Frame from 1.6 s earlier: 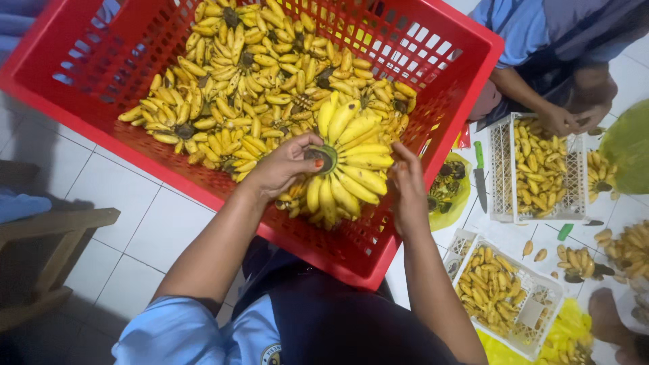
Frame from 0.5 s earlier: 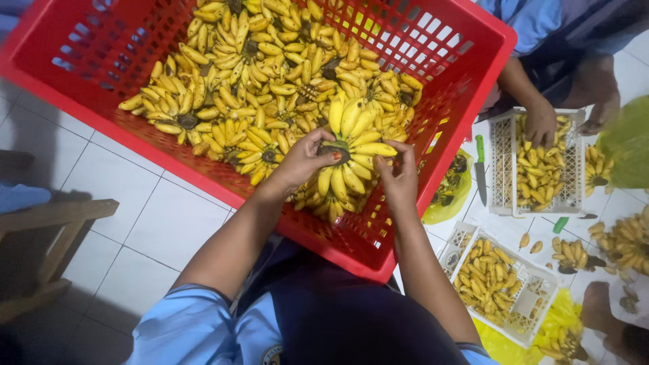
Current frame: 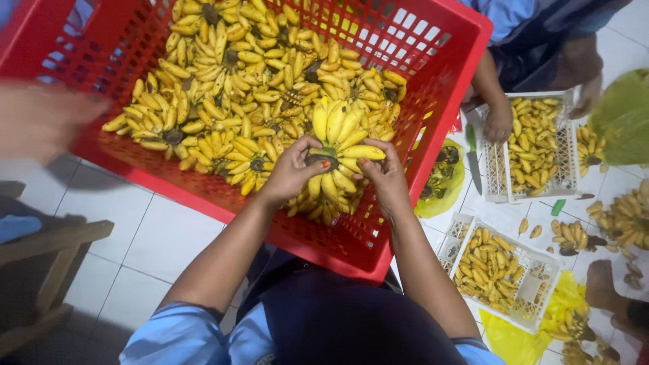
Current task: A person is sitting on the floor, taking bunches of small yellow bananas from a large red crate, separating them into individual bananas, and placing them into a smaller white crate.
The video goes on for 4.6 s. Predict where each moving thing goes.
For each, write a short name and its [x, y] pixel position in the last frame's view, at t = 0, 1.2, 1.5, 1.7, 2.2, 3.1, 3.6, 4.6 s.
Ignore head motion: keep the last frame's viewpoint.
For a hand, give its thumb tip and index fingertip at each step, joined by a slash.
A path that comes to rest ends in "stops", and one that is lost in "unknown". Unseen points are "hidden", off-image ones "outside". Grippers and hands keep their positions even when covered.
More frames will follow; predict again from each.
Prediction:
large fan-shaped banana bunch: [341, 150] [378, 143] [369, 140] [371, 139] [371, 137] [365, 122] [357, 124] [351, 117]
first pair of yellow bananas: [363, 154] [434, 152] [478, 209] [466, 253] hidden hidden hidden hidden
second pair of yellow bananas: hidden hidden hidden hidden [395, 162] [399, 150] [479, 193] hidden
left hand: [331, 172]/[325, 154] [368, 163]/[361, 148] [357, 157]/[350, 141] [354, 156]/[348, 141] [351, 155]/[343, 142] [357, 152]/[344, 141] [333, 135]/[333, 134] [343, 144]/[329, 137]
right hand: [363, 164]/[371, 146] [432, 162]/[444, 146] [480, 212]/[485, 207] [476, 255]/[474, 251] [471, 199]/[472, 188] [397, 161]/[406, 144] [479, 204]/[493, 196] [383, 157]/[396, 140]

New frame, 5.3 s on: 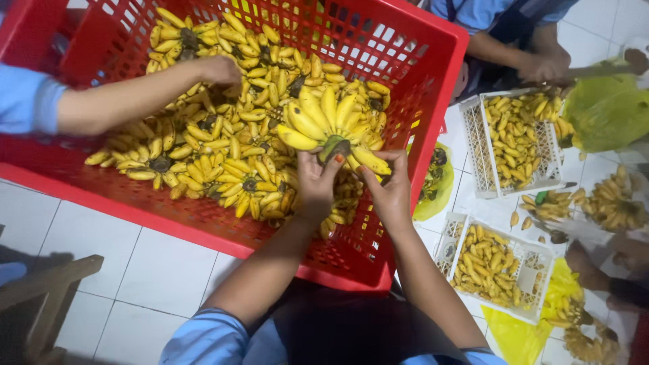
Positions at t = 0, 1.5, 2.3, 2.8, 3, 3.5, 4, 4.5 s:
large fan-shaped banana bunch: [327, 128] [347, 157] [342, 185] [338, 189] [335, 195] [328, 186] [326, 176] [327, 176]
fourth pair of yellow bananas: hidden hidden [356, 175] [352, 175] [349, 179] [343, 185] [457, 194] [515, 280]
left hand: [344, 160]/[324, 146] [308, 157]/[316, 155] [333, 195]/[326, 187] [330, 198]/[324, 194] [325, 193]/[321, 193] [324, 192]/[317, 190] [312, 181]/[305, 178] [309, 184]/[304, 186]
right hand: [369, 172]/[385, 161] [518, 233]/[521, 228] [360, 187]/[365, 158] [352, 189]/[356, 164] [345, 193]/[348, 168] [340, 200]/[348, 183] [464, 198]/[462, 193] [518, 265]/[519, 262]

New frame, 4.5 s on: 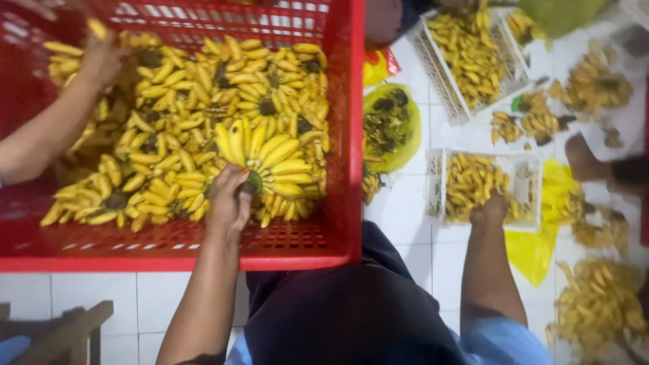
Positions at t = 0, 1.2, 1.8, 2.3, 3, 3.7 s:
large fan-shaped banana bunch: [263, 162] [240, 151] [251, 153] [257, 152] [219, 152] [255, 155]
fifth pair of yellow bananas: hidden [268, 152] [278, 154] [284, 159] [357, 128] hidden
left hand: [247, 177]/[242, 181] [248, 172]/[239, 173] [247, 170]/[237, 172] [252, 170]/[244, 172] [213, 168]/[206, 175] [235, 173]/[228, 182]
right hand: [489, 185]/[491, 181] [269, 167]/[270, 147] [278, 160]/[280, 142] [288, 165]/[293, 149] [369, 128]/[364, 117] [466, 158]/[472, 151]

